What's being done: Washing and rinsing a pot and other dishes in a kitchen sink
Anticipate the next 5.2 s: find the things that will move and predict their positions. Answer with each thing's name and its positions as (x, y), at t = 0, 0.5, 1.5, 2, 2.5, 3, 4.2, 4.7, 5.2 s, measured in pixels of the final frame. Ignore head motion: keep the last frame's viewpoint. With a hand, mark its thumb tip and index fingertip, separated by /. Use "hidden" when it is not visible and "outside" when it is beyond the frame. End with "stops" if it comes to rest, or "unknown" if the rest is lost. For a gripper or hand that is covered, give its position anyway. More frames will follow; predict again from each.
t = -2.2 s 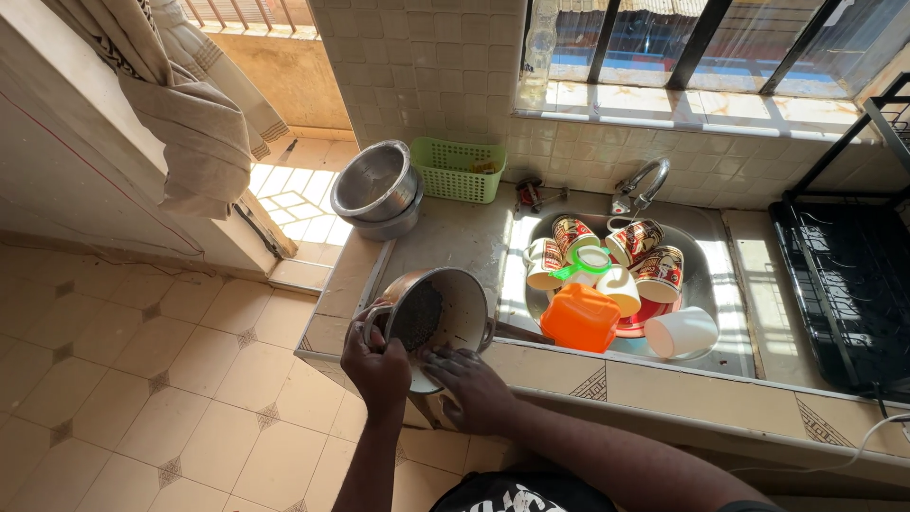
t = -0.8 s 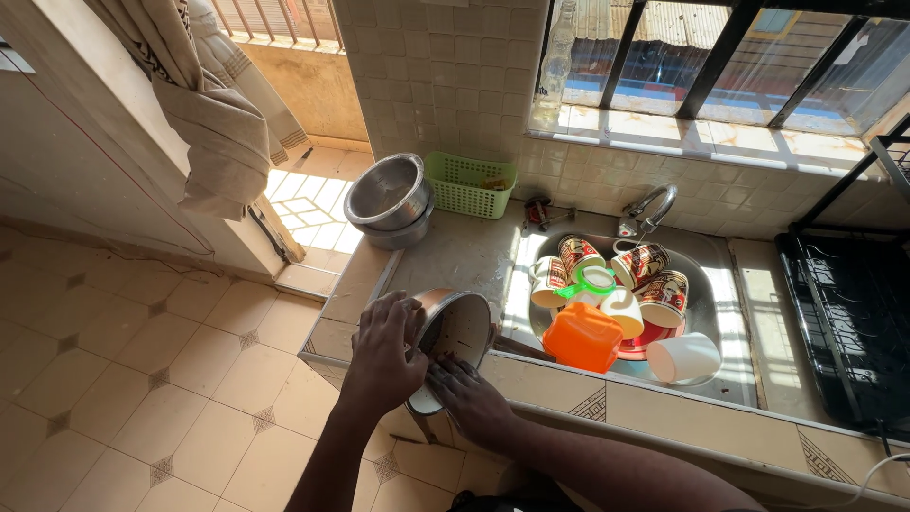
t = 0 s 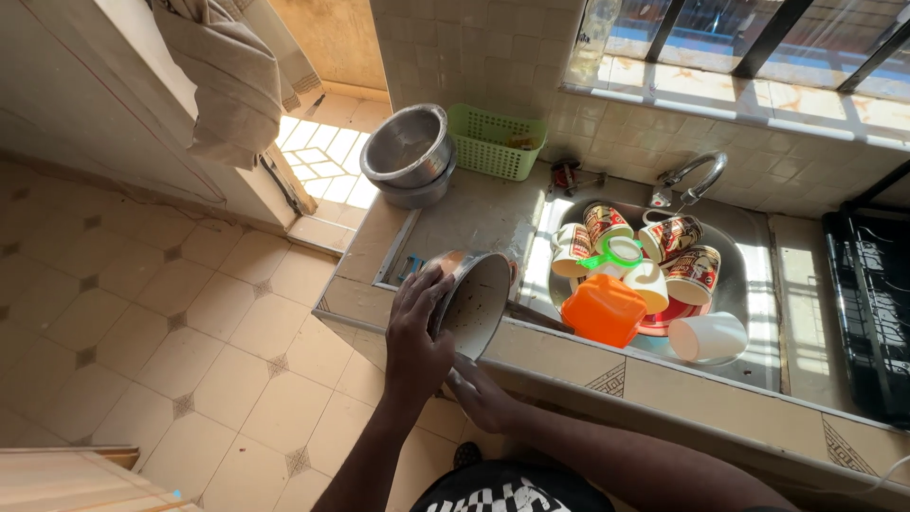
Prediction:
two-handled pot with burnt bottom: (468, 303) (467, 308) (458, 305) (423, 302) (398, 299) (404, 300) stops
purple scouring pad: hidden hidden (458, 301) (422, 353) (413, 286) (390, 284) (388, 294) (397, 291) (448, 310)
left hand: (433, 337)/(450, 279) (435, 336)/(454, 275) (449, 313)/(451, 284) (382, 335)/(370, 282) (351, 324)/(339, 289) (354, 298)/(354, 263) stops
right hand: (445, 365)/(417, 364) (486, 333)/(472, 284) (490, 244)/(421, 273) (429, 357)/(428, 354) (429, 322)/(433, 309) (410, 287)/(407, 282) (403, 302)/(405, 298) (400, 300)/(410, 299) (417, 306)/(425, 307)

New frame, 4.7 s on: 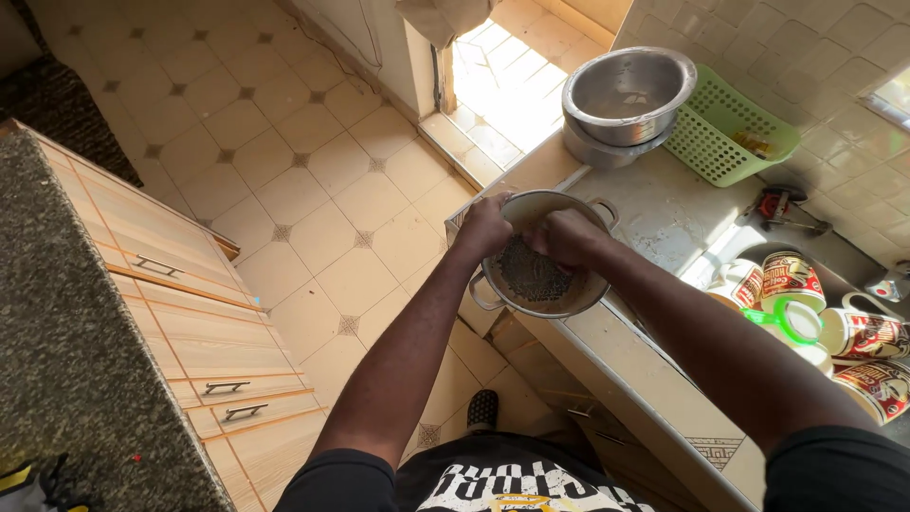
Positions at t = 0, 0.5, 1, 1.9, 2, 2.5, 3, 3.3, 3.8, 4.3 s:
purple scouring pad: (530, 238) (571, 282) (545, 273) (513, 271) (518, 268) (518, 256) (517, 244) (516, 235) (524, 265) (532, 298)
right hand: (529, 248)/(539, 252) (543, 263)/(549, 268) (552, 284)/(549, 284) (511, 252)/(513, 251) (518, 244)/(519, 245) (492, 268)/(496, 268) (541, 252)/(544, 248) (513, 276)/(500, 264) (539, 284)/(548, 290) (515, 319)/(525, 312)

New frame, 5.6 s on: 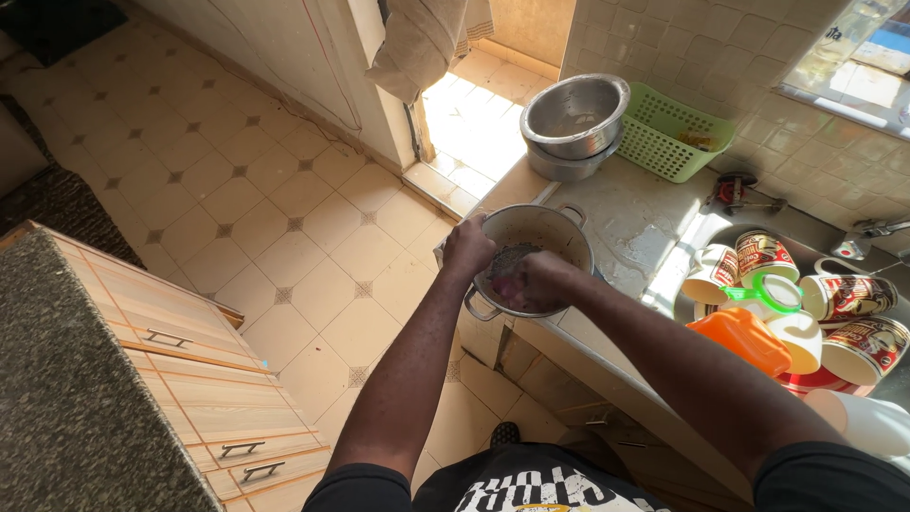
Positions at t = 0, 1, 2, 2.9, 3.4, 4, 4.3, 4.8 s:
two-handled pot with burnt bottom: (529, 262) (536, 262) (559, 260) (559, 256) (552, 255) (615, 278) stops
purple scouring pad: (509, 289) hidden hidden (512, 303) (536, 303) (697, 323) (786, 349) (886, 422)
left hand: (480, 240)/(484, 217) (482, 238)/(486, 217) (480, 238)/(479, 216) (483, 231)/(478, 214) (478, 237)/(476, 214) (492, 210)/(482, 201) (536, 151)/(516, 145) (542, 137)/(520, 137)
right hand: (521, 299)/(520, 292) (487, 269)/(490, 265) (516, 241)/(520, 247) (509, 323)/(511, 308) (558, 309)/(549, 301) (710, 331)/(694, 312) (796, 353)/(780, 334) (901, 430)/(889, 403)

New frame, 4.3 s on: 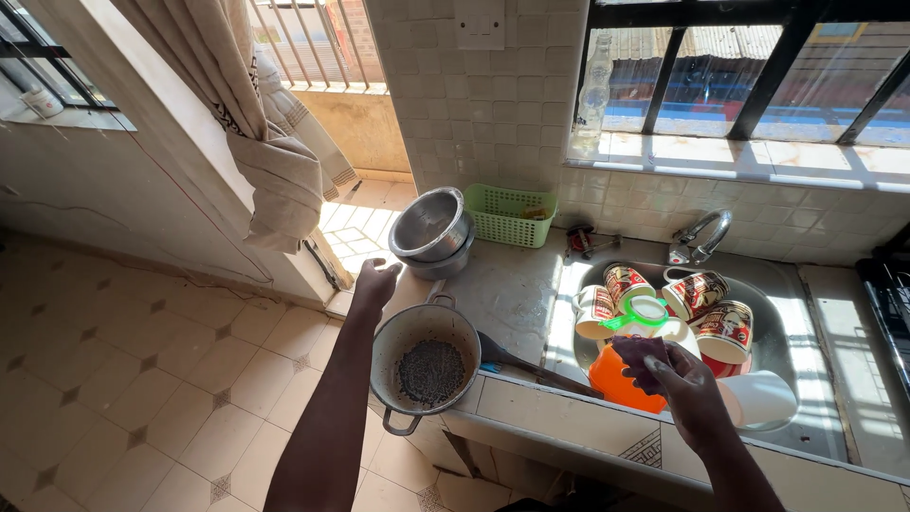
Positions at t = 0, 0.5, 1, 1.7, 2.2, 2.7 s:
purple scouring pad: (641, 360) (742, 390) (741, 383) (663, 370) (660, 367) (676, 376)
stack of two silver metal pots: (432, 233) (432, 235) (419, 230) (413, 343) (417, 349) (402, 341)
left hand: (399, 265)/(385, 263) (407, 250)/(392, 254) (397, 252)/(392, 254) (375, 329)/(381, 318) (376, 327)/(384, 318) (368, 329)/(373, 318)
right hand: (647, 360)/(633, 349) (752, 393)/(738, 373) (750, 380)/(738, 371) (664, 364)/(653, 357) (665, 363)/(657, 358) (681, 372)/(672, 364)

